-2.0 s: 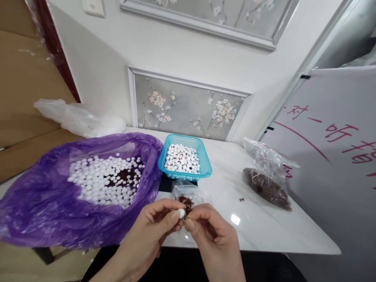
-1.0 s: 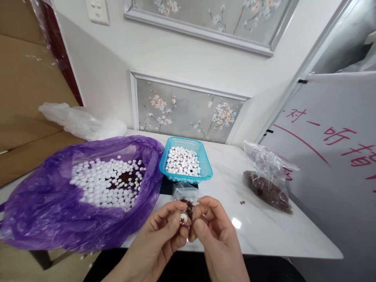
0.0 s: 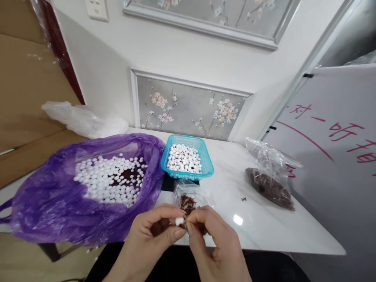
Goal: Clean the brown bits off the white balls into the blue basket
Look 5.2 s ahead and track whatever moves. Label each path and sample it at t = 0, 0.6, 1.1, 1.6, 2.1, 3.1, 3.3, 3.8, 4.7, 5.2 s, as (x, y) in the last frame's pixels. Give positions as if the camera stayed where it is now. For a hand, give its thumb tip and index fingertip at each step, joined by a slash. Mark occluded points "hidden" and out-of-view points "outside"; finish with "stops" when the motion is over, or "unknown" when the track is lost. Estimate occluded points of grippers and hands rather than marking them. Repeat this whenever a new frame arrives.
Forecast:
small white ball: (180, 222) (172, 159) hidden hidden hidden hidden hidden hidden hidden hidden
small white ball: hidden hidden hidden (140, 179) (182, 203) (182, 208) (183, 210) (182, 212) (182, 213) (183, 215)
left hand: (180, 229)/(178, 217) (171, 164)/(172, 159) (136, 179)/(145, 179) (137, 183)/(142, 182) (179, 205)/(182, 201) (179, 209)/(182, 207) (180, 215)/(182, 208) (180, 213)/(181, 208) (178, 212)/(179, 209) (178, 215)/(179, 213)
right hand: (186, 223)/(182, 235) (183, 210)/(176, 207) (184, 214)/(175, 216) (185, 209)/(184, 217) (190, 208)/(187, 217) (190, 208)/(183, 212) (190, 213)/(187, 214) (190, 220)/(194, 217) (182, 223)/(183, 227) (179, 224)/(181, 227)

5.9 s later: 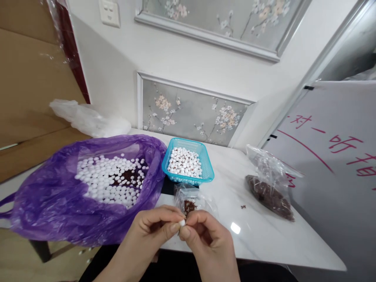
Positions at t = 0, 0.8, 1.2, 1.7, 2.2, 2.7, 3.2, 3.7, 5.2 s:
small white ball: (182, 222) (171, 214) (173, 207) (178, 202) (186, 178) (177, 180) hidden hidden hidden
left hand: (177, 223)/(179, 224) (168, 219)/(166, 210) (170, 210)/(170, 205) (172, 203)/(177, 202) (176, 174)/(180, 180) (173, 179)/(172, 178) (183, 164)/(188, 161) (129, 189)/(135, 193) (172, 212)/(176, 209)
right hand: (176, 225)/(182, 229) (199, 217)/(197, 220) (192, 215)/(183, 214) (175, 219)/(166, 215) (175, 226)/(163, 219) (173, 225)/(163, 220) (178, 219)/(165, 220) (180, 216)/(168, 217) (182, 221)/(184, 218)

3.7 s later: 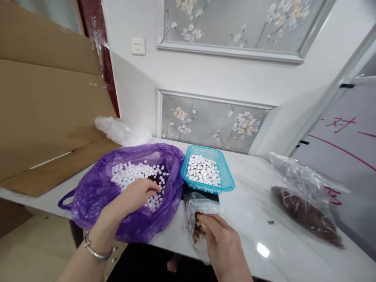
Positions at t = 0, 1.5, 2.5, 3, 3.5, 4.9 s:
small white ball: hidden (198, 214) (198, 216) (201, 220) (200, 222) (195, 228)
left hand: (153, 191)/(158, 195) (195, 215)/(198, 213) (197, 216)/(197, 213) (197, 218)/(198, 217) (196, 220)/(197, 219) (193, 241)/(196, 225)
right hand: (201, 221)/(189, 221) (206, 225)/(207, 223) (203, 226)/(205, 222) (197, 228)/(200, 230) (195, 229)/(199, 230) (205, 228)/(205, 232)

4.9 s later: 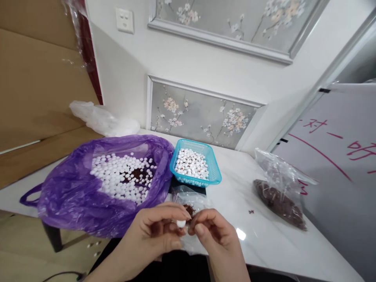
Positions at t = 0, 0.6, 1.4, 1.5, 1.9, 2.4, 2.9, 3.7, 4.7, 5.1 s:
small white ball: (181, 223) (176, 217) (188, 150) hidden hidden hidden hidden hidden hidden hidden
small white ball: hidden hidden hidden hidden hidden (150, 181) (184, 213) (186, 216) (186, 220) (186, 220)
left hand: (179, 237)/(182, 220) (172, 219)/(176, 217) (183, 155)/(187, 148) (181, 153)/(186, 140) (135, 187)/(139, 194) (145, 182)/(149, 182) (180, 212)/(182, 212) (183, 214)/(185, 213) (183, 218)/(186, 220) (181, 219)/(185, 219)
right hand: (191, 223)/(191, 226) (192, 214)/(189, 220) (179, 221)/(171, 217) (180, 223)/(171, 217) (184, 217)/(175, 216) (190, 212)/(182, 218) (192, 213)/(191, 212) (185, 224)/(190, 220) (183, 224)/(189, 218) (182, 222)/(188, 218)

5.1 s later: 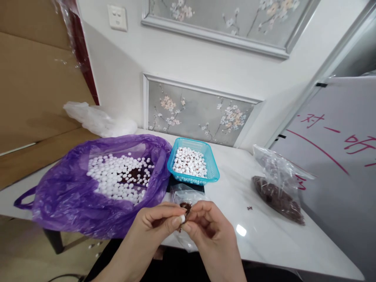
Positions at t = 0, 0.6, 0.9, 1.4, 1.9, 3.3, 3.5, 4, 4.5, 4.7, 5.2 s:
small white ball: (182, 219) (182, 221) (176, 213) (172, 220) (174, 212) hidden hidden hidden hidden hidden hidden
small white ball: hidden hidden hidden hidden hidden hidden hidden (160, 204) (175, 214) stops
left hand: (178, 218)/(181, 218) (178, 221)/(182, 218) (172, 210)/(175, 210) (170, 225)/(172, 222) (168, 213)/(171, 211) (128, 187)/(131, 187) (125, 187)/(132, 188) (155, 201)/(157, 199) (173, 212)/(172, 215) (172, 213)/(171, 215) (171, 217)/(168, 217)
right hand: (179, 221)/(184, 217) (175, 221)/(181, 217) (173, 226)/(179, 207) (200, 213)/(196, 209) (190, 217)/(181, 212) (185, 211)/(180, 213) (185, 213)/(179, 215) (180, 221)/(179, 222) (180, 224)/(178, 226) (181, 222)/(177, 227) (181, 223)/(174, 229)

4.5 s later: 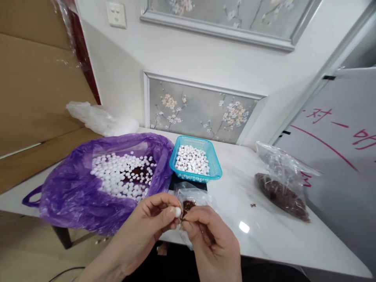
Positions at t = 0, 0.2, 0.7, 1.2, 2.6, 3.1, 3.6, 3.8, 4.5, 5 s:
small white ball: (177, 211) (177, 212) (176, 213) (177, 213) (169, 215) (170, 214) (181, 154) hidden hidden hidden
left hand: (175, 209)/(175, 212) (174, 210)/(174, 212) (174, 214)/(171, 214) (173, 210)/(171, 211) (167, 218)/(167, 211) (169, 222)/(169, 212) (179, 162)/(180, 153) (169, 155)/(171, 143) (137, 182)/(143, 182) (183, 210)/(185, 207)
right hand: (182, 221)/(180, 223) (183, 219)/(180, 224) (184, 220)/(177, 226) (179, 220)/(175, 222) (194, 218)/(186, 219) (193, 216)/(183, 217) (184, 220)/(173, 210) (186, 217)/(176, 216) (188, 211)/(181, 208) (190, 223)/(189, 227)

